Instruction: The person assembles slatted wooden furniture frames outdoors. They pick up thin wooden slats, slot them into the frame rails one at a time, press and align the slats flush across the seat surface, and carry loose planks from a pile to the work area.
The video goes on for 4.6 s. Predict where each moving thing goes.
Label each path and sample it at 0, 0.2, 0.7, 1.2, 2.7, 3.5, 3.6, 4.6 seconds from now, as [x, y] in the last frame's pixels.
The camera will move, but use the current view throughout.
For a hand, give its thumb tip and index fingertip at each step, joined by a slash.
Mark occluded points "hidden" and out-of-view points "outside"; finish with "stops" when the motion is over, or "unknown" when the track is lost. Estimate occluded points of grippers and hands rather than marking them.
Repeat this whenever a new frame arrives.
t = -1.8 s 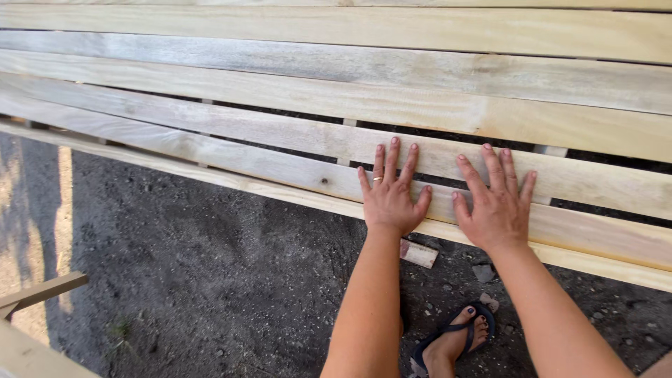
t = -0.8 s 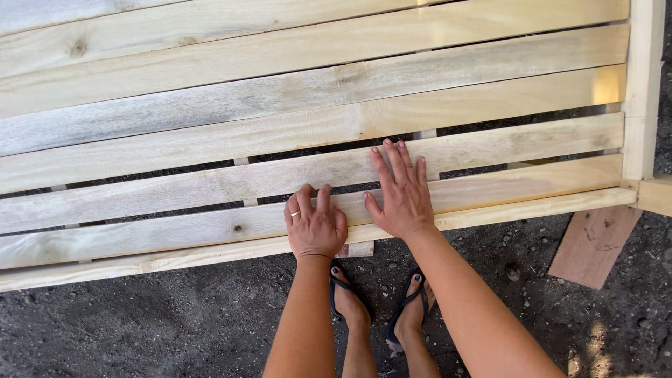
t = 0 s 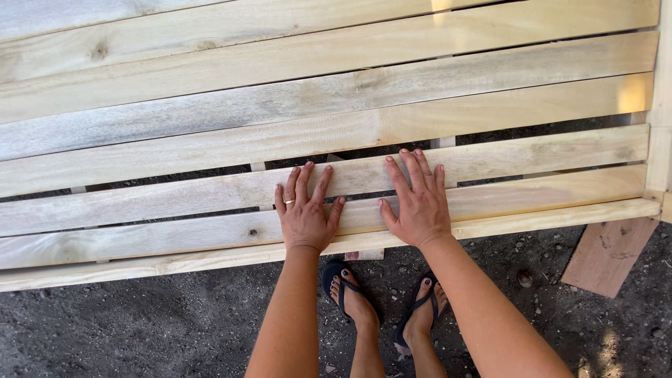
left hand: [342, 198]/[328, 166] [342, 199]/[329, 168] [342, 197]/[312, 161] [345, 197]/[318, 162] [340, 208]/[324, 175] [236, 192]/[223, 177] stops
right hand: [383, 201]/[390, 157] [385, 201]/[389, 159] [388, 200]/[388, 160] [391, 200]/[390, 161] [393, 209]/[391, 167] [306, 207]/[308, 174] [305, 206]/[307, 173] [321, 206]/[328, 172]

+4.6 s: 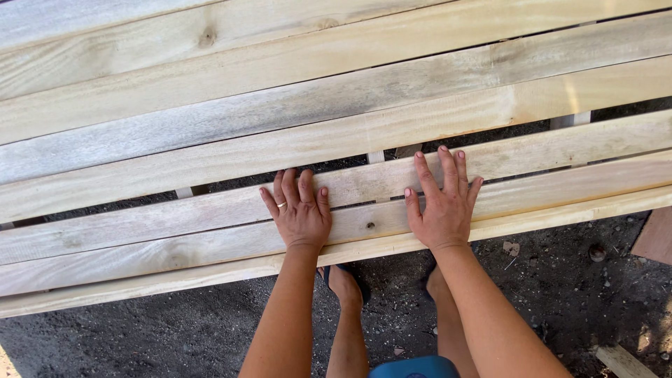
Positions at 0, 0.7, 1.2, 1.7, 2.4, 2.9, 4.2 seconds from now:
left hand: [324, 184]/[307, 165] [343, 140]/[324, 109] [345, 147]/[327, 120] [334, 147]/[305, 125] [337, 139]/[307, 118] [355, 111]/[337, 72] [357, 123]/[337, 90]
right hand: [408, 192]/[417, 155] [384, 138]/[385, 104] [397, 150]/[408, 118] [401, 153]/[408, 117] [400, 149]/[409, 111] [385, 117]/[383, 72] [387, 128]/[388, 86]

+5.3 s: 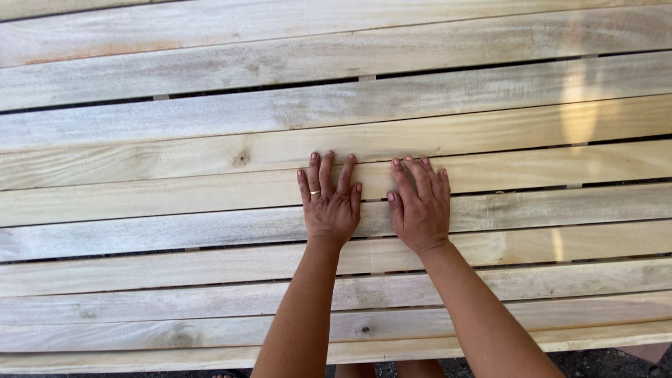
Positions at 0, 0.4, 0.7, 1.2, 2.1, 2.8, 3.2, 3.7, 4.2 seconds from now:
left hand: [363, 178]/[353, 145] [361, 180]/[352, 153] [363, 179]/[356, 153] [361, 110]/[339, 65] [352, 120]/[343, 89] [339, 37]/[320, 2] [350, 33]/outside outside outside
right hand: [388, 191]/[393, 159] [386, 191]/[391, 161] [387, 187]/[386, 161] [382, 116]/[397, 69] [386, 126]/[386, 97] [386, 50]/[399, 8] [370, 43]/outside outside outside

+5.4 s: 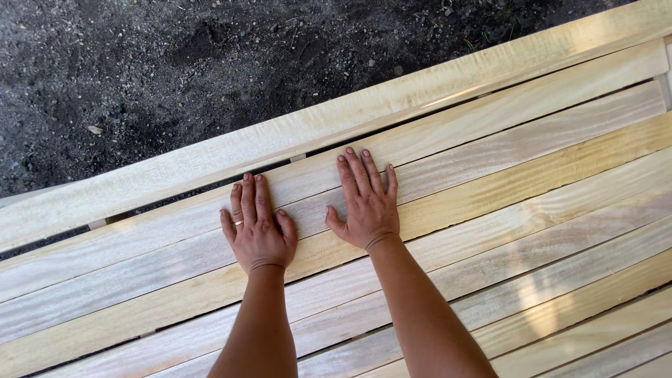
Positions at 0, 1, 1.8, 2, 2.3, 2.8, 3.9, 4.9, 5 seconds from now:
left hand: [281, 213]/[259, 173] [285, 198]/[263, 155] [289, 201]/[262, 166] [303, 245]/[271, 216] [299, 239]/[268, 210] [301, 230]/[263, 200] [341, 347]/[307, 317] outside outside
right hand: [331, 207]/[343, 154] [332, 190]/[343, 133] [331, 185]/[324, 137] [332, 179]/[327, 132] [328, 174]/[324, 130] [336, 211]/[341, 169] [332, 349]/[334, 303] outside outside

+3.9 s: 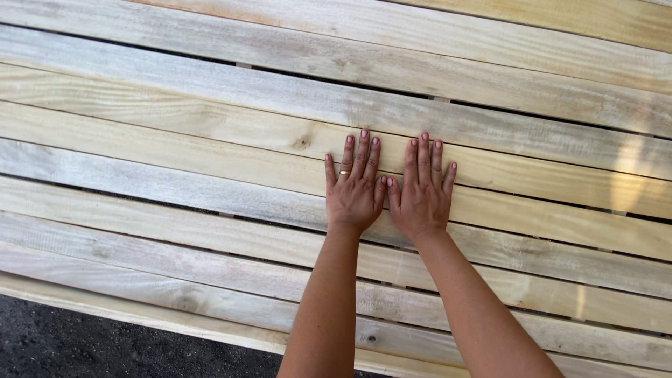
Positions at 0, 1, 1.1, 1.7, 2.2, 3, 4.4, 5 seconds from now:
left hand: [395, 165]/[381, 117] [106, 358]/[100, 314] outside/[26, 357] outside unknown
right hand: [382, 167]/[413, 119] [111, 365]/[75, 315] outside unknown

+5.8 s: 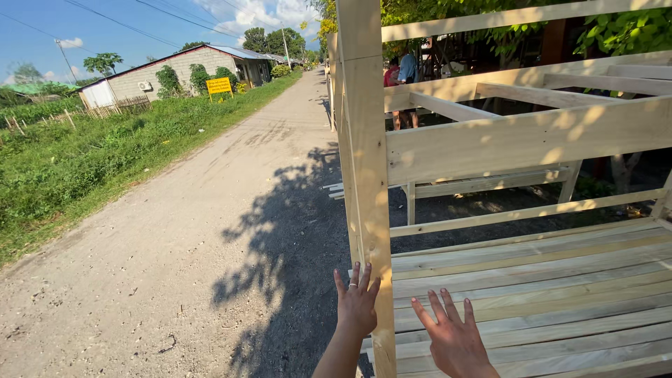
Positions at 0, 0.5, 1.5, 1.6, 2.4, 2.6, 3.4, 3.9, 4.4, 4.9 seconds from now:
left hand: [368, 307]/[376, 277] [375, 305]/[378, 274] [350, 329]/[344, 296] [348, 332]/[342, 301] [330, 331]/[325, 296] [333, 316]/[324, 284] [310, 285]/[306, 261] [274, 255]/[260, 231] [278, 215]/[269, 196] [298, 193]/[297, 176]
right hand: [442, 337]/[416, 298] [457, 287]/[427, 259] [413, 307]/[388, 282] [413, 307]/[388, 282] [403, 305]/[381, 281] [383, 305]/[368, 276] [349, 293]/[329, 280] [296, 243]/[280, 219] [298, 213]/[292, 192] [318, 192]/[316, 175]

